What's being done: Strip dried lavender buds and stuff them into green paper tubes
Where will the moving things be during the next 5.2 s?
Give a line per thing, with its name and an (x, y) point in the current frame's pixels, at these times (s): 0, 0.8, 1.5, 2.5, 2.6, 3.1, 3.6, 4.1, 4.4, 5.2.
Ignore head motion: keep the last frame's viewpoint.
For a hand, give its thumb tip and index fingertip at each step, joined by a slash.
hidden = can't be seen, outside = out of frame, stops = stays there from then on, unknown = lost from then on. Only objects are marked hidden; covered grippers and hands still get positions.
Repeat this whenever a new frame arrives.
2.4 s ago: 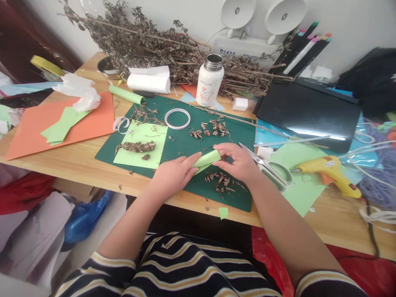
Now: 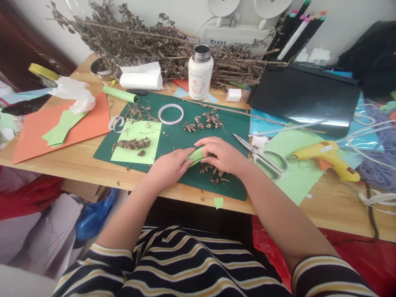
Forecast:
rolled green paper tube: (196, 155) (193, 156) (185, 155) (191, 152) (191, 152) (198, 155) (195, 136) (192, 147) (193, 148) (196, 145)
left hand: (191, 160)/(194, 150) (187, 161)/(194, 153) (181, 161)/(179, 154) (193, 147)/(198, 144) (193, 149)/(198, 145) (200, 163)/(197, 156) (165, 150)/(157, 145) (178, 153)/(175, 163) (187, 155)/(184, 154) (181, 153)/(186, 155)
right hand: (202, 158)/(208, 160) (199, 155)/(206, 157) (203, 151)/(210, 154) (195, 156)/(184, 157) (194, 156)/(186, 155) (206, 156)/(211, 159) (219, 137)/(218, 141) (205, 151)/(199, 134) (204, 154)/(198, 129) (212, 146)/(202, 129)

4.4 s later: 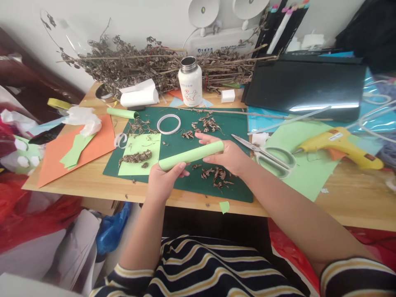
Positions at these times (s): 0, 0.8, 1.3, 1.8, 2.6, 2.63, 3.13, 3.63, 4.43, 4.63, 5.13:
rolled green paper tube: (191, 155) (192, 153) (189, 157) (191, 152) (190, 137) (191, 137) (192, 139) (184, 136) (202, 156) (200, 156) (201, 142)
left hand: (185, 163)/(183, 162) (177, 162)/(183, 164) (186, 165)/(179, 159) (185, 158)/(181, 152) (171, 155)/(182, 181) (171, 155)/(181, 181) (172, 154)/(180, 180) (170, 152)/(174, 181) (191, 165)/(192, 181) (188, 164)/(188, 181) (165, 157)/(168, 159)
right hand: (202, 160)/(194, 136) (206, 152)/(195, 136) (198, 162)/(193, 137) (204, 151)/(196, 140) (195, 168)/(177, 157) (195, 167)/(177, 157) (197, 159)/(180, 145) (245, 116)/(238, 97) (218, 161)/(212, 162) (217, 156)/(223, 163) (213, 141)/(222, 150)

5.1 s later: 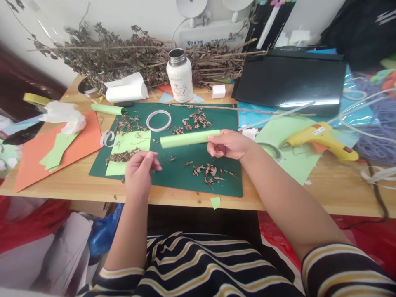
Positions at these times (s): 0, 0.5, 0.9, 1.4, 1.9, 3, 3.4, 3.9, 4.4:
rolled green paper tube: (191, 139) (183, 127) (181, 129) (184, 125) (185, 127) (179, 164) (186, 158) (155, 157) (144, 163)
left hand: (153, 156)/(157, 157) (208, 162)/(198, 141) (204, 160)/(187, 134) (195, 149)/(178, 127) (170, 140)/(165, 125) (183, 161)/(178, 151) (179, 160)/(182, 149) (161, 161)/(158, 142) (148, 164)/(142, 151)
right hand: (203, 138)/(212, 147) (197, 132)/(211, 155) (198, 131)/(214, 151) (200, 131)/(214, 148) (201, 130)/(211, 146) (196, 147)/(204, 157) (195, 164)/(184, 152) (193, 158)/(186, 145) (199, 146)/(197, 139)

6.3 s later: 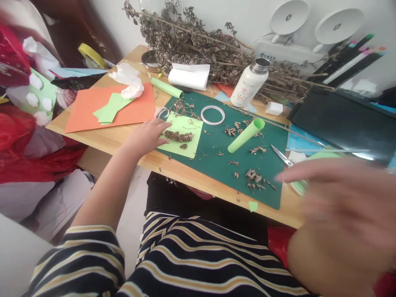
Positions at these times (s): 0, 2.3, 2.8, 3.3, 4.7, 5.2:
clump of dried lavender buds: (179, 136) hidden hidden (284, 99) hidden (268, 114)
left hand: (169, 140)/(173, 126) (297, 105)/(288, 92) (264, 114)/(288, 81) (262, 122)/(286, 86) (260, 127)/(262, 113) (257, 126)/(261, 111)

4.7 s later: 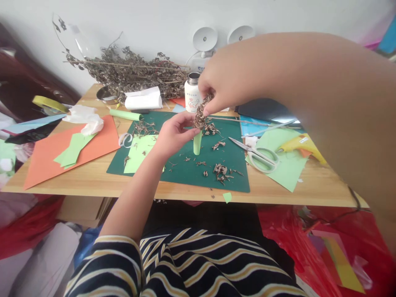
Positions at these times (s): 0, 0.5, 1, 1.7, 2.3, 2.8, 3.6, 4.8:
rolled green paper tube: (197, 143) (195, 141) (199, 141) (202, 139) (203, 138) (207, 133) (201, 141) (203, 139)
clump of dried lavender buds: hidden (204, 118) (204, 117) (219, 109) (229, 133) (244, 117) (209, 121) (206, 122)
left hand: (200, 131)/(199, 120) (199, 130)/(199, 118) (204, 130)/(201, 120) (202, 134)/(194, 118) (199, 136)/(202, 129) (204, 134)/(204, 125) (200, 139)/(196, 122) (200, 131)/(197, 127)

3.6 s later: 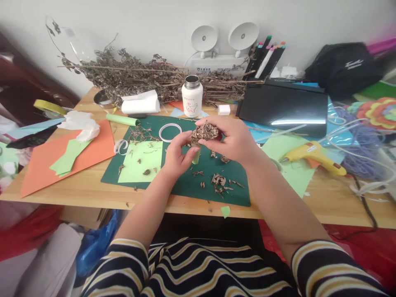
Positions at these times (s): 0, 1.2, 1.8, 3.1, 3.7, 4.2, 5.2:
clump of dried lavender buds: (205, 133) (202, 134) (205, 134) (214, 144) (213, 144) (207, 143) (211, 149)
left hand: (196, 151)/(190, 133) (195, 144)/(192, 139) (197, 145)/(199, 138) (201, 155)/(198, 142) (209, 154)/(206, 145) (216, 159)/(205, 136) (212, 157)/(197, 129)
right hand: (200, 140)/(194, 127) (199, 142)/(194, 125) (204, 137)/(202, 131) (214, 148)/(214, 140) (218, 141)/(210, 139) (208, 146)/(198, 139) (213, 156)/(209, 142)

